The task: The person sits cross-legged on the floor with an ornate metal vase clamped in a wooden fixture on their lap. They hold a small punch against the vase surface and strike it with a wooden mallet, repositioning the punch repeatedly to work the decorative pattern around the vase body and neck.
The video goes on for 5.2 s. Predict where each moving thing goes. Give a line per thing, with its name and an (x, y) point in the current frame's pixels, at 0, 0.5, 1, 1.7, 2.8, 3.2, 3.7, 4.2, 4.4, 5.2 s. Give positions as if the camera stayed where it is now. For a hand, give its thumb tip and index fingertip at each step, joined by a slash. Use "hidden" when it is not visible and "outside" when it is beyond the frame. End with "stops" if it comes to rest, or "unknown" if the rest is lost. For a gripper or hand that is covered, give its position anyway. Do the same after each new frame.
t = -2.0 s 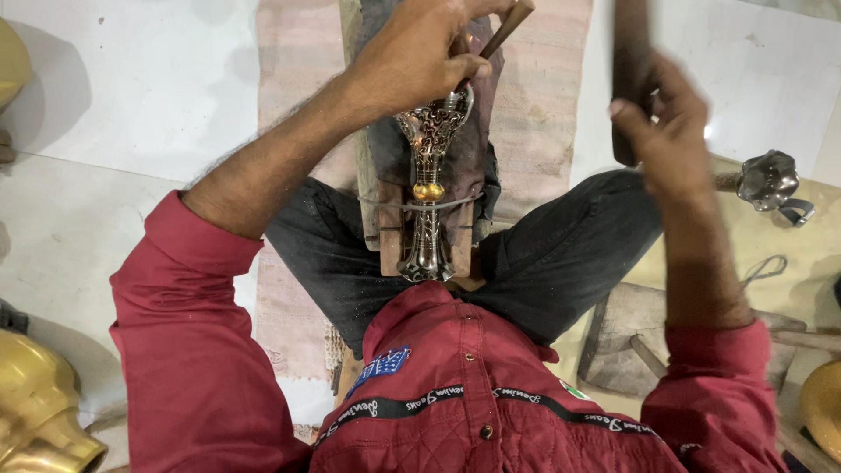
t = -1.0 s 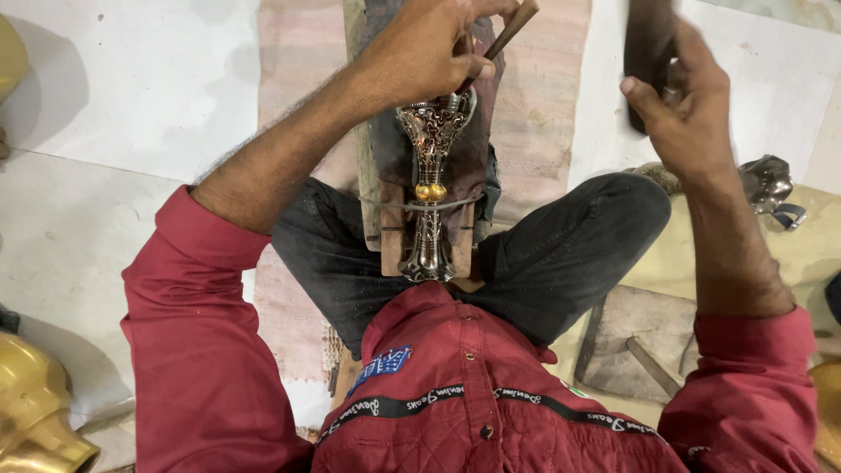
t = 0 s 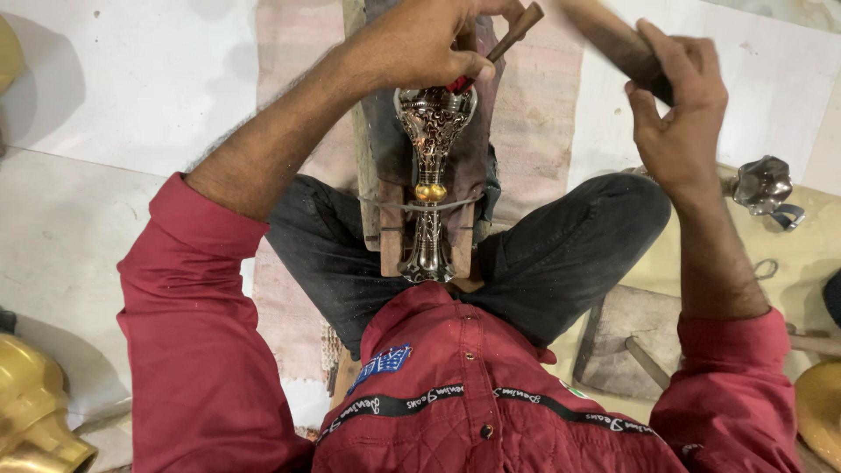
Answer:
small punch with red-wrapped tip: (505, 43) (507, 43) (507, 43) (484, 31) (491, 35) (493, 36) (498, 38) (501, 36) (501, 37) (470, 28)
flat wooden mallet stick: (620, 46) (643, 55) (647, 65) (640, 33) (635, 29) (606, 31) (642, 43) (644, 53) (644, 57) (555, 95)
left hand: (489, 73)/(516, 11) (488, 71)/(511, 17) (485, 70)/(489, 43) (478, 61)/outside (476, 68)/(500, 5) (477, 69)/(503, 1) (480, 72)/(507, 4) (476, 67)/(498, 15) (479, 68)/(501, 20) (465, 64)/(458, 47)
right hand: (625, 85)/(647, 27) (622, 90)/(649, 32) (613, 100)/(639, 46) (617, 79)/(628, 27) (619, 65)/outside (615, 71)/(640, 7) (619, 76)/(650, 9) (616, 83)/(637, 23) (611, 89)/(633, 31) (576, 133)/(577, 78)

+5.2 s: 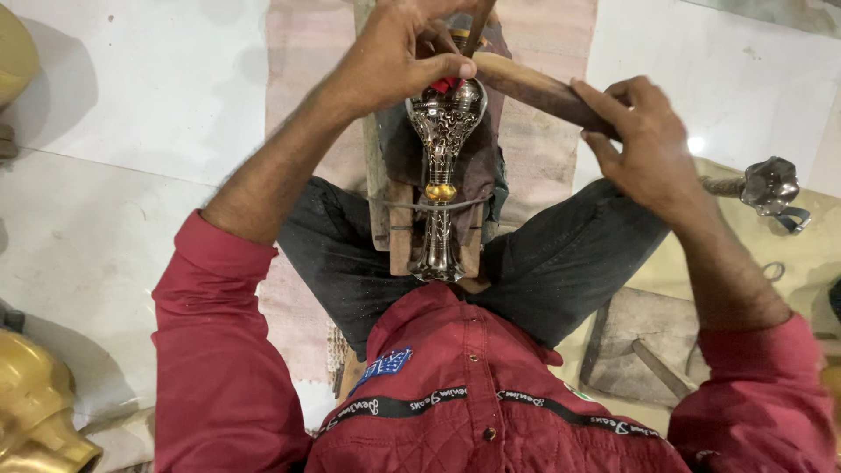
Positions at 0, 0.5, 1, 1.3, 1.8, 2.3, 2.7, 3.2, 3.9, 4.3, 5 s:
small punch with red-wrapped tip: (474, 34) (477, 35) (484, 39) (488, 40) (491, 41) (499, 40) (504, 38) (510, 36) (486, 33) (490, 30) (492, 37)
flat wooden mallet stick: (559, 100) (662, 29) (625, 25) (662, 33) (659, 45) (632, 26) (662, 40) (645, 45) (677, 31) (666, 5) (661, 5)
left hand: (469, 70)/(462, 53) (471, 69)/(483, 3) (475, 71)/(492, 16) (474, 72)/(497, 9) (477, 72)/(500, 12) (482, 79)/(479, 45) (484, 72)/(481, 45) (490, 72)/(476, 38) (476, 61)/(490, 2) (478, 69)/(494, 3) (475, 71)/(497, 11)
right hand: (579, 138)/(581, 83) (649, 61)/(653, 13) (642, 61)/(652, 4) (640, 64)/(655, 9) (632, 65)/(643, 7) (647, 61)/outside (635, 68)/(650, 5) (639, 78)/(665, 11) (654, 53)/(657, 8) (646, 40)/outside (651, 40)/outside

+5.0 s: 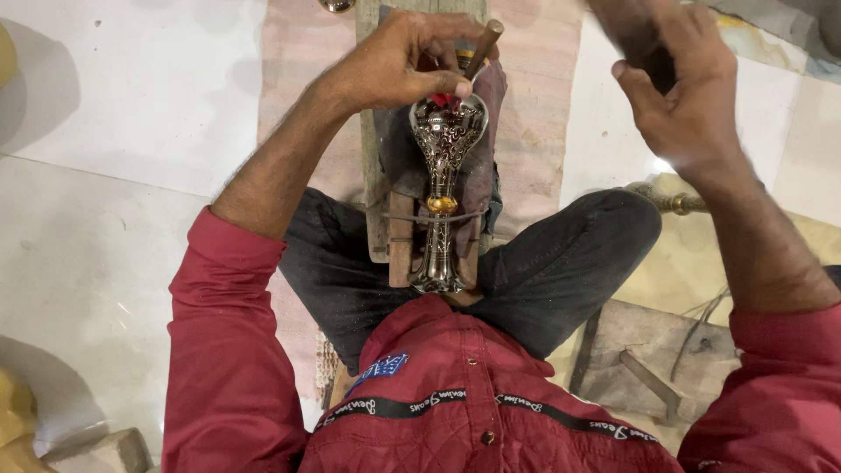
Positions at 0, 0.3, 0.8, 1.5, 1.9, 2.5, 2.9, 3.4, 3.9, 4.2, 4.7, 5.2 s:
small punch with red-wrapped tip: (478, 58) (477, 61) (480, 61) (482, 56) (462, 52) (455, 51) (457, 53) (460, 54) (459, 55) (459, 56) (460, 55) (440, 52)
flat wooden mallet stick: (636, 34) (588, 35) (598, 34) (613, 42) (578, 70) (620, 23) (597, 24) (617, 25) (643, 36) (622, 29) (589, 30) (584, 80)
left hand: (462, 90)/(483, 34) (463, 92)/(483, 40) (467, 96)/(489, 51) (471, 92)/(493, 57) (458, 87)/(478, 39) (452, 82)/(456, 27) (452, 85)/(462, 24) (454, 87)/(469, 35) (453, 90)/(471, 36) (454, 89)/(469, 36) (455, 88)/(469, 58) (446, 82)/(457, 37)
right hand: (628, 66)/(632, 10) (634, 68)/(639, 6) (626, 71)/(631, 8) (617, 77)/(634, 15) (600, 117)/(596, 55) (630, 59)/(636, 19) (626, 57)/(628, 16) (619, 53)/(622, 17) (622, 53)/(627, 31) (620, 58)/(622, 9) (617, 68)/(612, 12) (605, 101)/(579, 51)

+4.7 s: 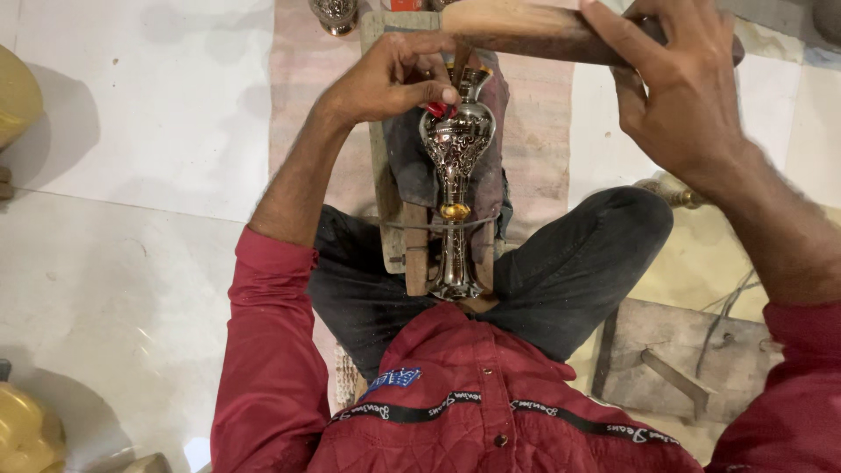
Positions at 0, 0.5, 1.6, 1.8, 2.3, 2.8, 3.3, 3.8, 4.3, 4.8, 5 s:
small punch with red-wrapped tip: (459, 68) (439, 67) (452, 66) (453, 67) (455, 70) (455, 68) (457, 67) (454, 62) (411, 105) (479, 234) (472, 238)
flat wooden mallet stick: (585, 35) (583, 84) (635, 19) (635, 24) (578, 19) (579, 18) (627, 21) (584, 48) (570, 71) (505, 44) (489, 42)
left hand: (456, 100)/(467, 70) (446, 95)/(455, 51) (455, 97)/(460, 67) (455, 99)/(466, 56) (461, 99)/(466, 71) (459, 97)/(474, 57) (458, 95)/(475, 56) (457, 92)/(472, 51) (423, 119)/(407, 82) (497, 256)/(492, 221) (487, 255)/(482, 222)
right hand: (615, 70)/(606, 17) (605, 103)/(576, 56) (623, 37)/(621, 20) (628, 34)/(614, 16) (634, 26)/(622, 18) (637, 37)/(623, 25) (635, 40)/(631, 20) (616, 76)/(593, 25) (530, 102)/(540, 91) (461, 53)/(477, 66) (444, 54)/(466, 59)

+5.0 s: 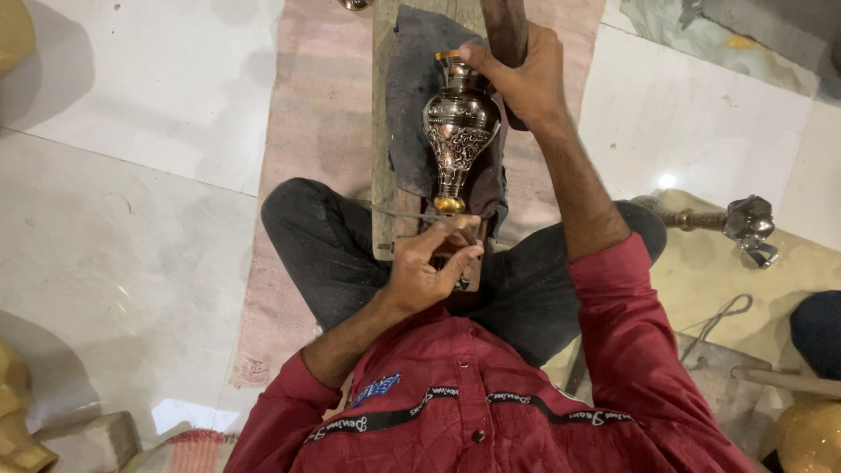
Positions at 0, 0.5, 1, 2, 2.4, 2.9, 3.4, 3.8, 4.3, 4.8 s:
small punch with red-wrapped tip: (465, 234) (452, 237) (430, 119) (517, 82) (515, 81) stops
flat wooden mallet stick: (507, 37) (486, 35) (569, 115) (551, 142) (620, 111) (599, 104) (598, 96) (598, 95) (595, 89) (593, 87)
left hand: (478, 252)/(478, 219) (457, 245)/(453, 215) (438, 138)/(438, 96) (500, 95)/(537, 53) (496, 93)/(531, 57) (489, 91)/(527, 60) (485, 84)/(530, 58) (489, 84)/(531, 58) (484, 87)/(526, 57) (491, 95)/(524, 58)
right hand: (460, 43)/(482, 51) (447, 51)/(480, 31) (549, 142)/(558, 118) (572, 191)/(579, 131) (605, 161)/(644, 91) (607, 164)/(639, 93) (607, 161)/(645, 87) (611, 162)/(647, 89) (610, 157)/(646, 87) (610, 152)/(646, 80)

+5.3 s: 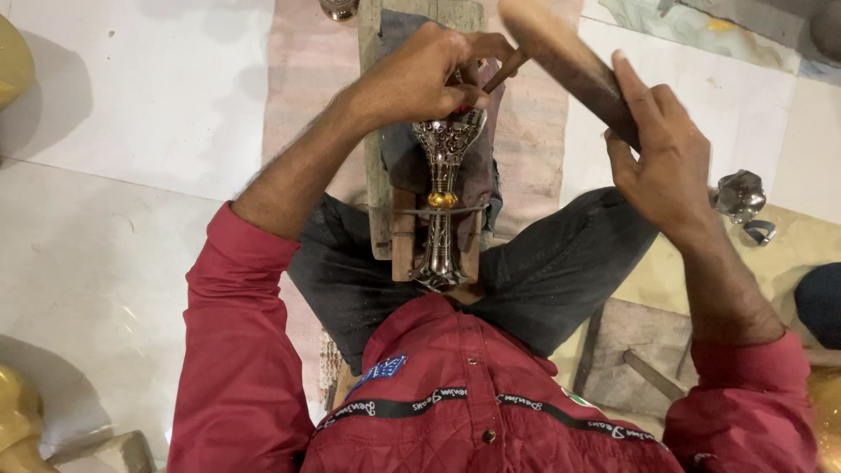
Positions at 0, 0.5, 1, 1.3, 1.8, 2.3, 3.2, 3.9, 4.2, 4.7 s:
small punch with red-wrapped tip: (498, 78) (498, 75) (497, 73) (496, 72) (496, 70) (494, 71) (491, 71) (470, 72) (467, 70) (464, 74)
flat wooden mallet stick: (578, 72) (593, 67) (615, 65) (619, 60) (566, 50) (560, 39) (547, 35) (519, 39) (511, 12) (529, 22)
left hand: (474, 91)/(508, 57) (485, 95)/(513, 56) (486, 97)/(511, 58) (486, 97)/(509, 52) (487, 98)/(507, 46) (485, 98)/(500, 55) (480, 99)/(489, 69) (465, 100)/(479, 55) (462, 99)/(474, 52) (459, 98)/(470, 58)
right hand: (608, 133)/(635, 61) (601, 122)/(630, 47) (600, 112)/(633, 31) (600, 105)/(616, 27) (606, 96)/(618, 22) (604, 90)/(606, 7) (599, 80)/outside (580, 72)/outside (576, 56)/outside (576, 62)/outside

